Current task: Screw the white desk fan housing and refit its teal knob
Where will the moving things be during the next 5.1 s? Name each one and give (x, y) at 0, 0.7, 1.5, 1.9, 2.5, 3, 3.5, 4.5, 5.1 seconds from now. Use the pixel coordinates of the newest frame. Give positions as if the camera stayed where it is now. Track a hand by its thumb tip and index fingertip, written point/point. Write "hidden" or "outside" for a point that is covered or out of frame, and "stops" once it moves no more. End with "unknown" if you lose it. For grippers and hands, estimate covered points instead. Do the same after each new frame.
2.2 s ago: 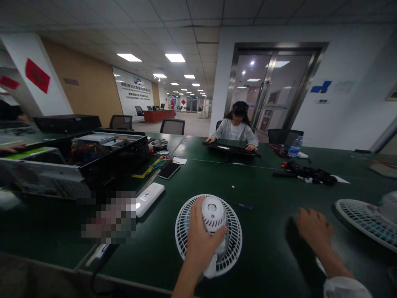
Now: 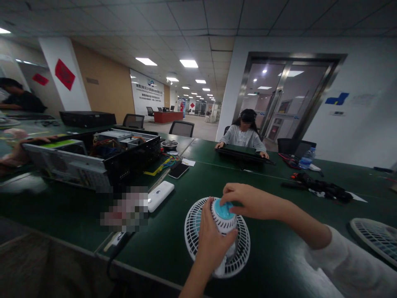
right hand: (229, 210)/(220, 208) (220, 196)/(219, 194) (220, 200)/(215, 195) (234, 211)/(222, 211) (230, 216)/(221, 212) (220, 197)/(219, 195) (227, 213)/(223, 210) (232, 216)/(222, 211) (225, 201)/(222, 202)

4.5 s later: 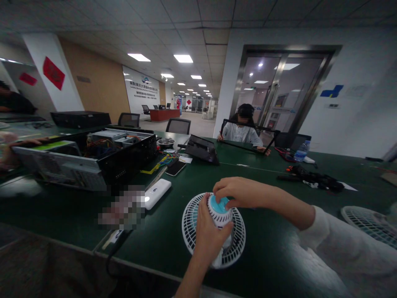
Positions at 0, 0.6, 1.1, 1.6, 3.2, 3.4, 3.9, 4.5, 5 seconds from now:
left hand: (227, 221)/(208, 195) (228, 222)/(209, 195) (228, 221)/(208, 195) (228, 222)/(209, 195) (215, 226)/(197, 198) (226, 222)/(205, 192) (227, 223)/(208, 196) (226, 223)/(208, 197) (199, 211)/(186, 200)
right hand: (226, 209)/(217, 205) (220, 195)/(217, 196) (222, 209)/(219, 206) (218, 193)/(215, 190) (222, 203)/(215, 205) (222, 202)/(215, 203) (217, 200)/(216, 197) (224, 205)/(220, 203) (218, 196)/(217, 196)

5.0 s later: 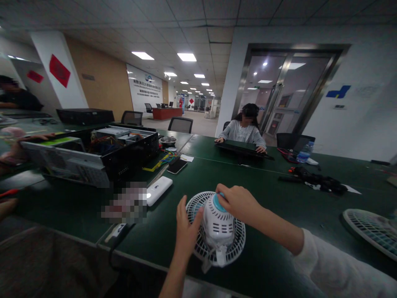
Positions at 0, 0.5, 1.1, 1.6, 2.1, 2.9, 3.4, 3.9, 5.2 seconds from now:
white desk fan: (216, 227) (226, 230) (296, 208) (307, 201) (318, 197) (215, 223) stops
teal round knob: (221, 202) (249, 210) (351, 227) (341, 235) (346, 235) (293, 221) stops
left hand: (200, 209)/(187, 198) (209, 217)/(198, 210) (286, 204)/(276, 192) (317, 203)/(312, 193) (318, 209)/(331, 203) (196, 218)/(191, 215) (228, 209)/(213, 186) (229, 214)/(216, 190) (227, 216)/(217, 190)
right hand: (218, 195)/(218, 195) (238, 207)/(235, 197) (336, 221)/(331, 222) (324, 221)/(321, 215) (331, 228)/(333, 225) (305, 217)/(305, 213) (318, 228)/(309, 225) (316, 228)/(307, 230) (225, 205)/(220, 207)

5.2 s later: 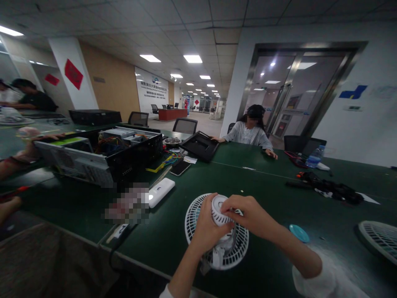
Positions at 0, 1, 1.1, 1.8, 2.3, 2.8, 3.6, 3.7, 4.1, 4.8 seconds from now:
small purple-handled screwdriver: (250, 211) (250, 211) (250, 211) (254, 169) (236, 194) (237, 195) (237, 198) (237, 198) (228, 196) (224, 192)
right hand: (227, 212)/(222, 214) (238, 216)/(226, 211) (251, 201)/(241, 195) (259, 173)/(260, 169) (239, 181)/(237, 186) (236, 181)/(237, 189) (238, 186)/(238, 194) (237, 185)/(238, 194) (230, 191)/(221, 174) (222, 185)/(216, 179)

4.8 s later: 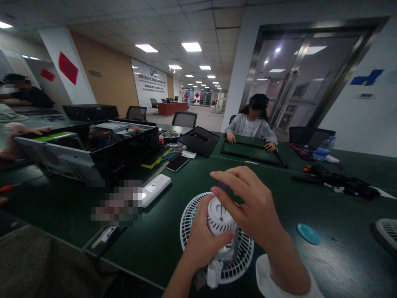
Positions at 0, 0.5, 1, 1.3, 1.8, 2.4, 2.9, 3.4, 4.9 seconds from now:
small purple-handled screwdriver: (221, 195) (224, 194) (226, 194) (229, 193) (230, 195) (232, 196) (230, 198) (228, 196) (226, 195)
right hand: (219, 186)/(212, 177) (228, 184)/(213, 172) (226, 185)/(214, 173) (233, 183)/(217, 168) (225, 185)/(220, 174) (234, 187)/(221, 165) (232, 192)/(218, 175) (232, 190)/(223, 176) (232, 186)/(224, 175)

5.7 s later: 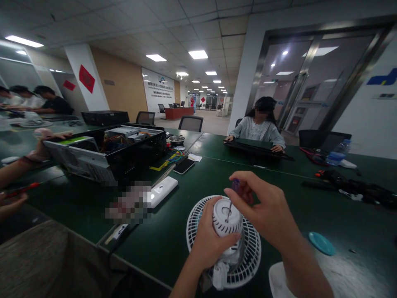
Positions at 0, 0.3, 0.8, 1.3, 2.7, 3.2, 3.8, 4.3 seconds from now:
right hand: (231, 190)/(230, 184) (232, 186)/(228, 176) (230, 186)/(234, 181) (230, 188)/(226, 178) (228, 185)/(227, 176) (231, 182)/(227, 167) (238, 184)/(235, 178) (240, 184)/(228, 171)

